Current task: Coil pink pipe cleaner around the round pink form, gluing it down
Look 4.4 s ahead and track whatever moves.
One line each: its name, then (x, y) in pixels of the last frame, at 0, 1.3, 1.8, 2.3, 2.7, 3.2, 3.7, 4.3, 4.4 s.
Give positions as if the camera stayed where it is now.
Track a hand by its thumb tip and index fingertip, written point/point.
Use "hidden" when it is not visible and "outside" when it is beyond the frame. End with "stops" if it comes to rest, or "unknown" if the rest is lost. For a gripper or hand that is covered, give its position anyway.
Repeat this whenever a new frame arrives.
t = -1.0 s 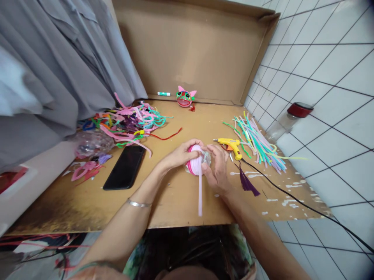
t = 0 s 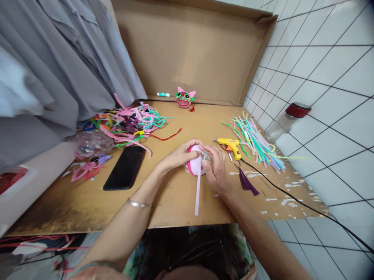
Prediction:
light pink pipe cleaner: (198, 185) (199, 183) (203, 180) (208, 167) (209, 167) (213, 165) (210, 158) (208, 155) (209, 155)
left hand: (198, 155)/(202, 150) (200, 154)/(203, 146) (202, 152)/(203, 146) (203, 147)/(205, 147) (200, 150)/(205, 149) (205, 175)/(207, 149) (203, 167)/(209, 148) (205, 169)/(210, 147) (206, 172)/(210, 147)
right hand: (204, 161)/(202, 148) (204, 161)/(203, 148) (209, 157)/(209, 145) (211, 153)/(211, 144) (212, 152)/(211, 144) (213, 152)/(212, 144) (215, 150)/(213, 143) stops

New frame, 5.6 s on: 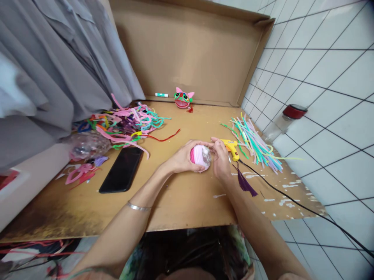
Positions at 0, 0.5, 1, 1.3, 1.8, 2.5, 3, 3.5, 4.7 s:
light pink pipe cleaner: (199, 152) (202, 146) (198, 150) (200, 144) (201, 144) (201, 147) (198, 147) (208, 152) (223, 143)
right hand: (217, 141)/(212, 140) (216, 142)/(211, 140) (215, 142)/(212, 140) (213, 143)/(211, 140) (211, 147)/(211, 138) (221, 140)/(215, 136) (220, 140)/(213, 137) (203, 151)/(202, 146) (208, 147)/(205, 148)

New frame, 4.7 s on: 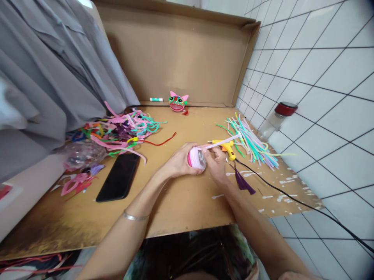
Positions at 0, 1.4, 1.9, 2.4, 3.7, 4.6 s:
light pink pipe cleaner: (217, 144) (185, 141) (179, 145) (182, 143) (181, 143) (183, 145)
yellow hot glue gun: (227, 148) (224, 138) (217, 139) stops
left hand: (201, 172)/(201, 148) (197, 170)/(195, 147) stops
right hand: (203, 149)/(200, 149) (222, 144)/(230, 141) (218, 146)/(222, 142) (219, 148)/(221, 144) stops

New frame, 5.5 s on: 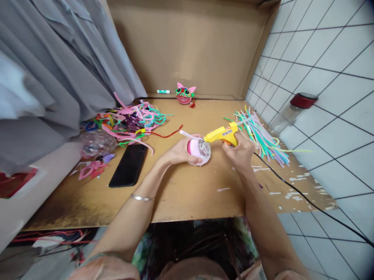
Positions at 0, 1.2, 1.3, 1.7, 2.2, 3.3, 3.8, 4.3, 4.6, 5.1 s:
light pink pipe cleaner: (188, 135) (189, 137) (189, 136) (189, 136) (189, 137) (190, 135) (197, 132) (202, 132) (220, 144) (221, 153)
yellow hot glue gun: (223, 134) (223, 134) (223, 134) (223, 134) (222, 134) (240, 128) (235, 139) (240, 142) stops
right hand: (226, 142)/(229, 142) (226, 142)/(229, 142) (227, 141)/(230, 142) (227, 141)/(229, 142) (227, 142)/(229, 142) (234, 136)/(239, 138) (232, 142)/(242, 140) (201, 136)/(201, 135) (211, 143)/(209, 145) (209, 148)/(204, 148)

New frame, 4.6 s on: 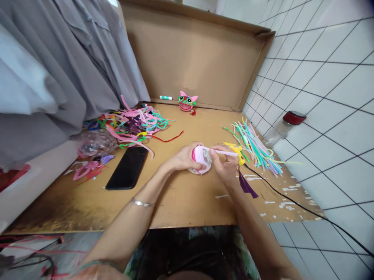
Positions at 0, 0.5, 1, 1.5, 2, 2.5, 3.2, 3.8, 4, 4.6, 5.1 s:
light pink pipe cleaner: (220, 152) (221, 160) (218, 163) (217, 163) (217, 163) (217, 164) (216, 164) (216, 163) (216, 164) (216, 164) (205, 164)
right hand: (213, 150)/(210, 152) (210, 155)/(205, 155) (208, 156)/(203, 157) (207, 158)/(202, 158) (207, 157)/(202, 157) (208, 157)/(201, 157) (207, 157)/(202, 158) (208, 157)/(201, 157) (208, 157)/(202, 157) (208, 156)/(202, 156) (212, 157)/(205, 152)

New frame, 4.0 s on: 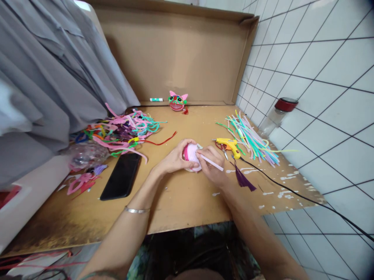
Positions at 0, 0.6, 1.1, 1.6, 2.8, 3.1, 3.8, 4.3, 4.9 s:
light pink pipe cleaner: (209, 161) (209, 161) (198, 162) (185, 166) (191, 156) (193, 154) (211, 160) (183, 147) (185, 143)
right hand: (200, 155)/(194, 156) (200, 154)/(195, 154) (204, 155)/(197, 150) (205, 147)/(198, 149) (208, 146)/(201, 149) (209, 147)/(205, 149) (203, 156)/(199, 157) (207, 152)/(202, 149) (225, 145)/(234, 146)

